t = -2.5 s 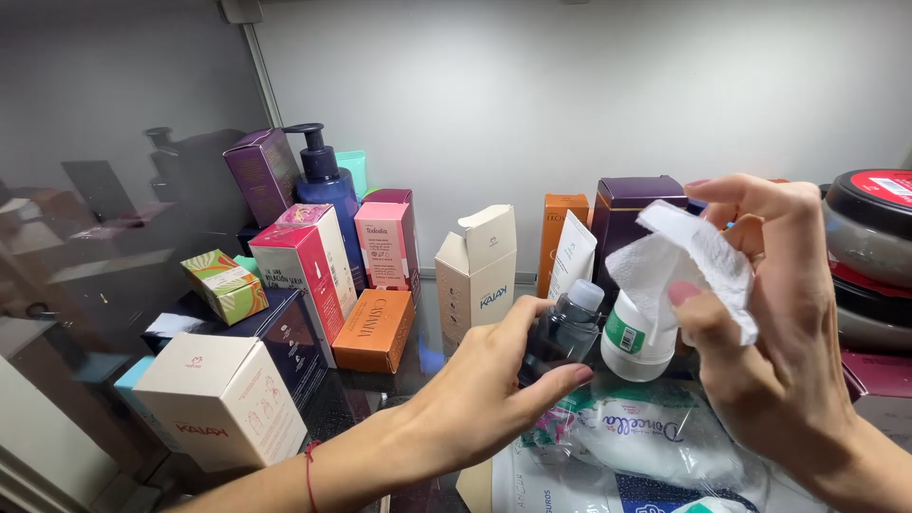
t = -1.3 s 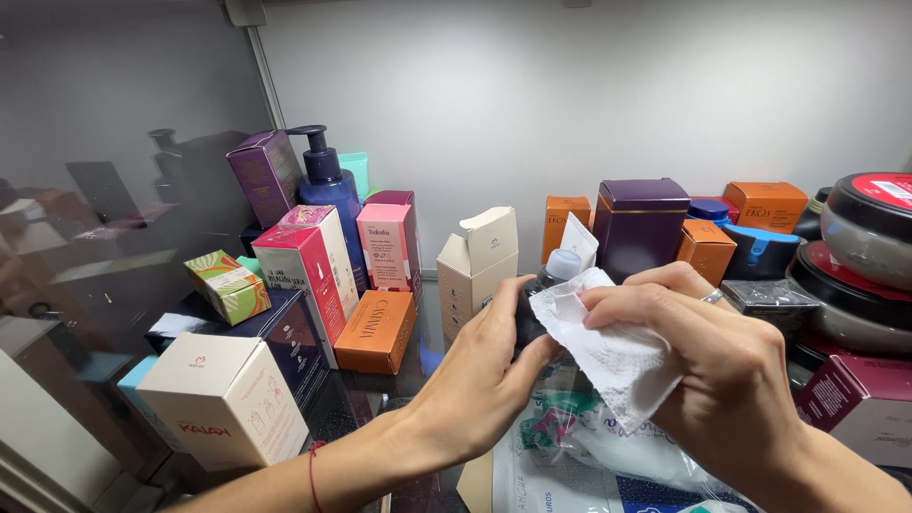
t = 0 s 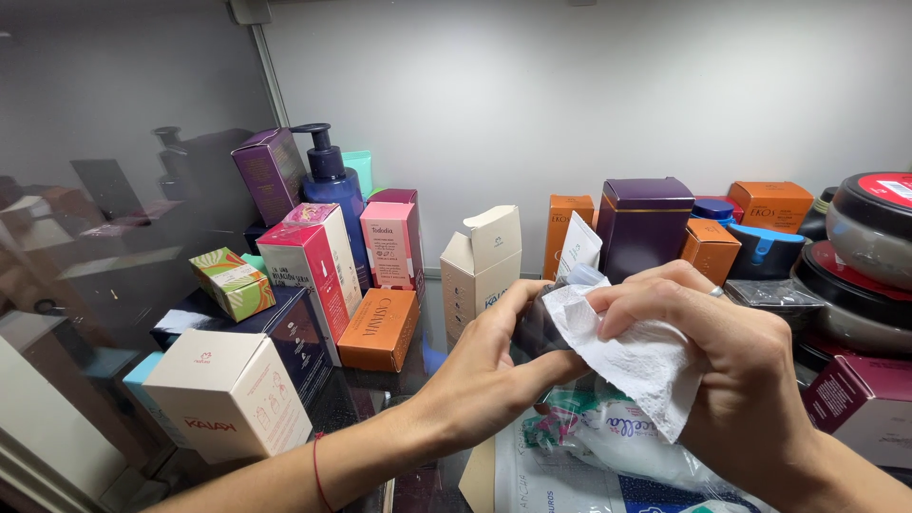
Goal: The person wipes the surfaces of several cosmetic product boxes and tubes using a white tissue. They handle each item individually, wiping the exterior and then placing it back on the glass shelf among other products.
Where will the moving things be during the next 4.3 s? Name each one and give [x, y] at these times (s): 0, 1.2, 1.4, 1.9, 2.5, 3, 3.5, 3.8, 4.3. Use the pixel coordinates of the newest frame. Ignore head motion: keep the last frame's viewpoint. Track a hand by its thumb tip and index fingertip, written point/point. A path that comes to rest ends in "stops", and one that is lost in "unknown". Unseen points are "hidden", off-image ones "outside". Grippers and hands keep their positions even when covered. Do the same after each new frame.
white paper tissue: [634, 356] [645, 348] [644, 336] [560, 365] [564, 349] [556, 387] [558, 363] [547, 385] [524, 392]
dark blue perfume bottle: [540, 325] [557, 337] [552, 325] [523, 304] [521, 345] [548, 288] [515, 293] [520, 273] [538, 290]
left hand: [589, 359]/[579, 311] [551, 297]/[584, 312] [536, 282]/[587, 301] [495, 258]/[588, 274] [480, 255]/[564, 263] [479, 251]/[593, 286] [486, 248]/[555, 283] [504, 257]/[554, 280] [503, 251]/[560, 289]
right hand: [601, 343]/[607, 338] [639, 304]/[626, 330] [648, 304]/[628, 312] [574, 380]/[525, 332] [606, 345]/[543, 302] [615, 361]/[520, 348] [586, 368]/[530, 324] [581, 390]/[521, 347] [592, 458]/[504, 412]

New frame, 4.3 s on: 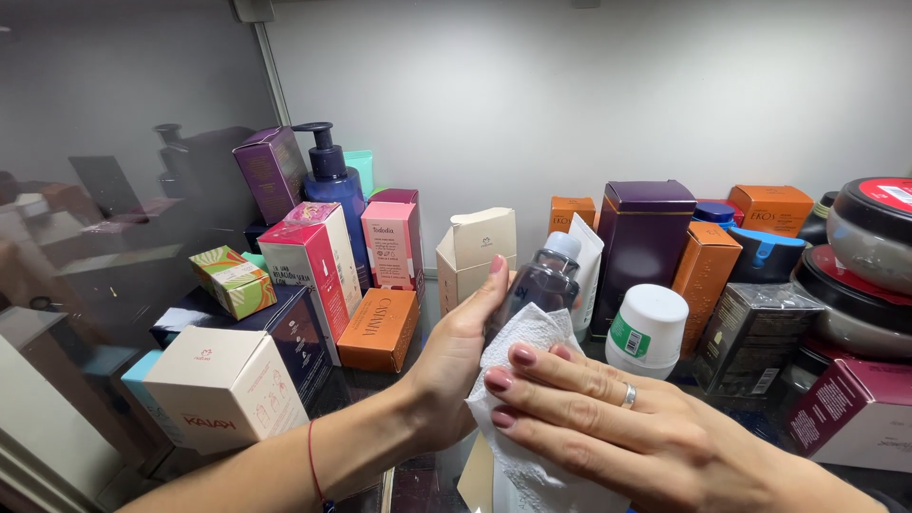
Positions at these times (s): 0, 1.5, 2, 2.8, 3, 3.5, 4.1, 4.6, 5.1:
white paper tissue: [524, 399] [533, 336] [590, 343] [627, 376] [616, 398] [647, 349] [697, 335] [673, 347] [654, 350]
dark blue perfume bottle: [539, 295] [512, 291] [515, 313] [560, 344] [567, 351] [589, 316] [684, 246] [644, 261] [606, 279]
tall cream Kaiak box: [473, 262] [473, 262] [473, 262] [473, 262] [473, 262] [473, 262] [527, 277] [506, 297] [541, 327]
left hand: [503, 256]/[560, 294] [493, 254]/[566, 289] [495, 251]/[563, 292] [594, 384]/[570, 286] [561, 377]/[579, 297] [534, 281]/[471, 212] [521, 314]/[506, 247] [533, 327]/[572, 301] [505, 317]/[545, 259]
right hand: [593, 466]/[504, 419] [565, 429]/[502, 385] [576, 445]/[569, 433] [582, 333]/[568, 319] [562, 355]/[561, 342] [603, 311]/[614, 300] [719, 264]/[742, 221] [674, 289]/[687, 238] [624, 309]/[655, 244]

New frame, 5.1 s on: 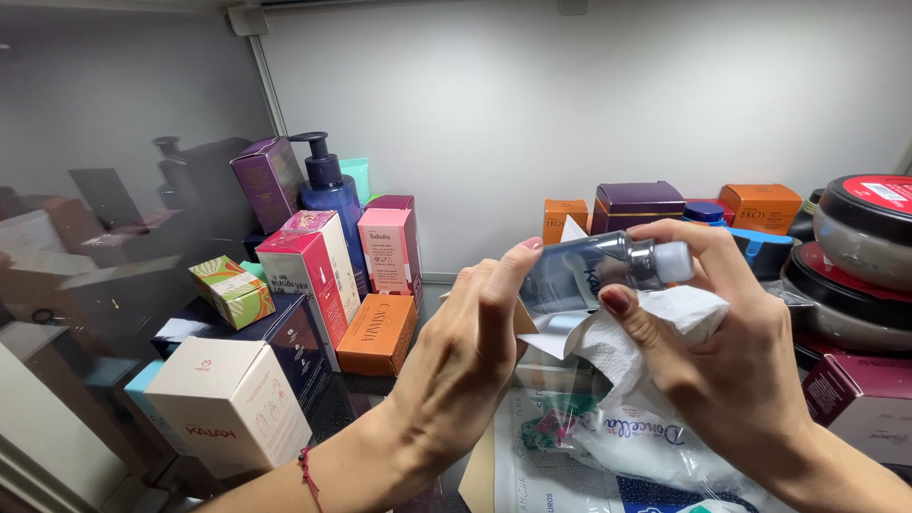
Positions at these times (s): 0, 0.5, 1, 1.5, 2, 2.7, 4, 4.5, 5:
white paper tissue: [638, 339] [634, 336] [642, 338] [628, 354] [629, 318] [637, 339] [605, 345] [602, 346] [603, 312]
dark blue perfume bottle: [591, 272] [563, 287] [568, 288] [566, 312] hidden hidden hidden hidden hidden
tall cream Kaiak box: [524, 316] [507, 315] [510, 315] [526, 323] [533, 318] [544, 316] [531, 335] [532, 327] [538, 316]
left hand: [497, 312]/[531, 254] [483, 289]/[521, 244] [522, 346]/[516, 242] [515, 356]/[547, 262] [531, 349]/[546, 259] [560, 344]/[544, 317] [571, 345]/[557, 295] [563, 344]/[553, 284] [541, 348]/[535, 274]
right hand: [610, 301]/[638, 237] [629, 330]/[582, 264] [584, 318]/[571, 257] [579, 331]/[545, 296] [581, 325]/[565, 277] [585, 324]/[582, 280] [594, 297]/[556, 264] [596, 299]/[565, 254] [653, 279]/[591, 258]

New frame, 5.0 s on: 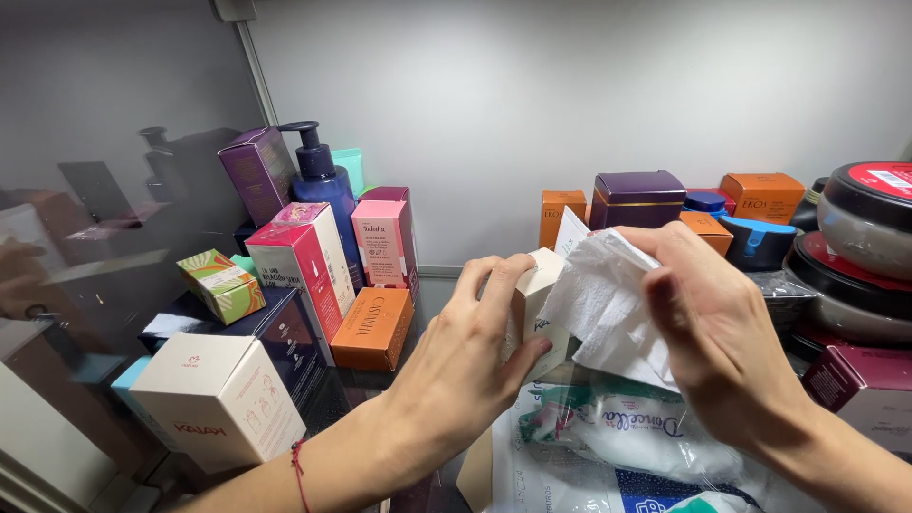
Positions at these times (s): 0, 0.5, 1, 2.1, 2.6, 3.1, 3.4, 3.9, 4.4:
white paper tissue: [606, 306] [560, 260] [550, 279] [555, 294] [548, 287] [587, 271] [578, 300] [578, 360] [550, 282]
tall cream Kaiak box: [539, 311] [541, 342] [517, 366] [519, 366] [510, 325] [538, 323] [523, 296] [500, 277] [538, 331]
left hand: [541, 343]/[535, 267] [514, 303]/[534, 276] [513, 269]/[536, 270] [529, 266]/[526, 267] [531, 281]/[492, 244] [585, 346]/[535, 290] [561, 314]/[522, 265] [558, 315]/[495, 234] [550, 357]/[557, 277]
right hand: [659, 273]/[593, 250] [604, 295]/[569, 283] [549, 384]/[512, 326] [588, 363]/[545, 311] [568, 343]/[536, 285] [618, 301]/[582, 270] [588, 319]/[544, 312] [593, 322]/[552, 293] [610, 341]/[557, 297]

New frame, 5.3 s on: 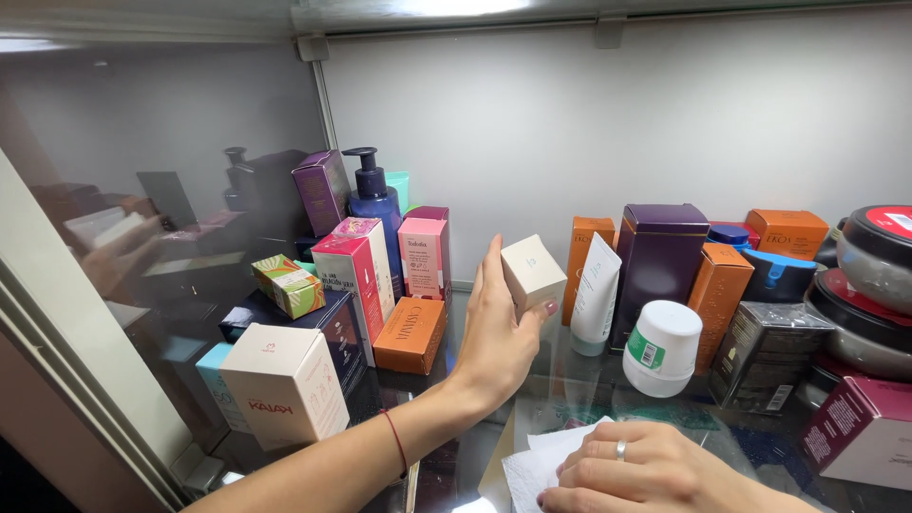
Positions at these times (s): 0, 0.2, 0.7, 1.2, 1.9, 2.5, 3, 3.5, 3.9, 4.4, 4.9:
white paper tissue: [542, 467] [542, 469] [543, 465] [544, 464] [542, 443] [560, 397] [597, 349] [598, 346] [616, 324] [625, 321] [632, 305]
tall cream Kaiak box: [530, 279] [538, 289] [558, 285] [545, 262] stops
orange Castanha box: [410, 333] [410, 333] [410, 333] [410, 333] [384, 343] [434, 311] [563, 375] [555, 342] [545, 322] [548, 321] [536, 296]
left hand: [546, 301]/[497, 237] [534, 300]/[506, 243] [508, 321]/[553, 312] [534, 332]/[542, 292] [443, 328]/[431, 293] [476, 352]/[447, 296] [577, 442]/[567, 327] [579, 392]/[558, 285] [567, 370]/[547, 260] [572, 369]/[585, 282] [557, 295]/[546, 296]
right hand: [564, 508]/[545, 500] [564, 511]/[544, 506] [571, 509]/[544, 505] [571, 507]/[544, 502] [577, 476]/[553, 458] [602, 424]/[565, 405] [621, 379]/[601, 344] [624, 386]/[596, 323] [638, 389]/[595, 346] [647, 387]/[609, 338] [629, 385]/[568, 354]

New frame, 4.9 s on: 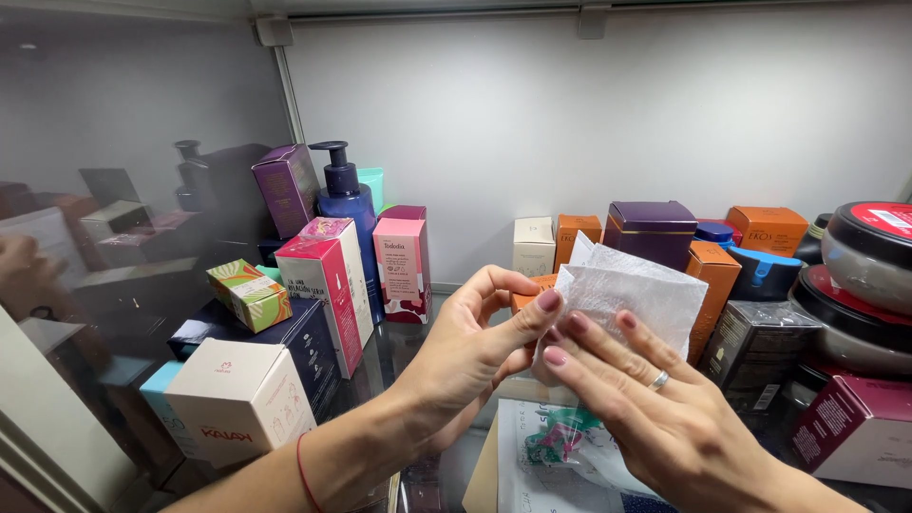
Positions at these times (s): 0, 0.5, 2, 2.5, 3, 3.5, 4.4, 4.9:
white paper tissue: [624, 306] [623, 287] [632, 344] [617, 273] [608, 276] [589, 431] [543, 473] [545, 477]
orange Castanha box: [533, 302] [572, 320] [591, 308] [608, 339] [640, 343] [636, 327] [521, 326] [527, 306]
left hand: [547, 297]/[533, 298] [550, 282]/[593, 318] [549, 288]/[586, 317] [596, 371]/[585, 311] [600, 392]/[581, 303] [608, 393]/[574, 294] [458, 353]/[522, 282] [460, 362]/[524, 310]
right hand: [623, 391]/[559, 359] [655, 351]/[635, 304] [659, 322]/[645, 255] [659, 325]/[637, 263] [650, 338]/[634, 278] [609, 380]/[582, 336] [581, 451]/[534, 462] [590, 457]/[536, 467]

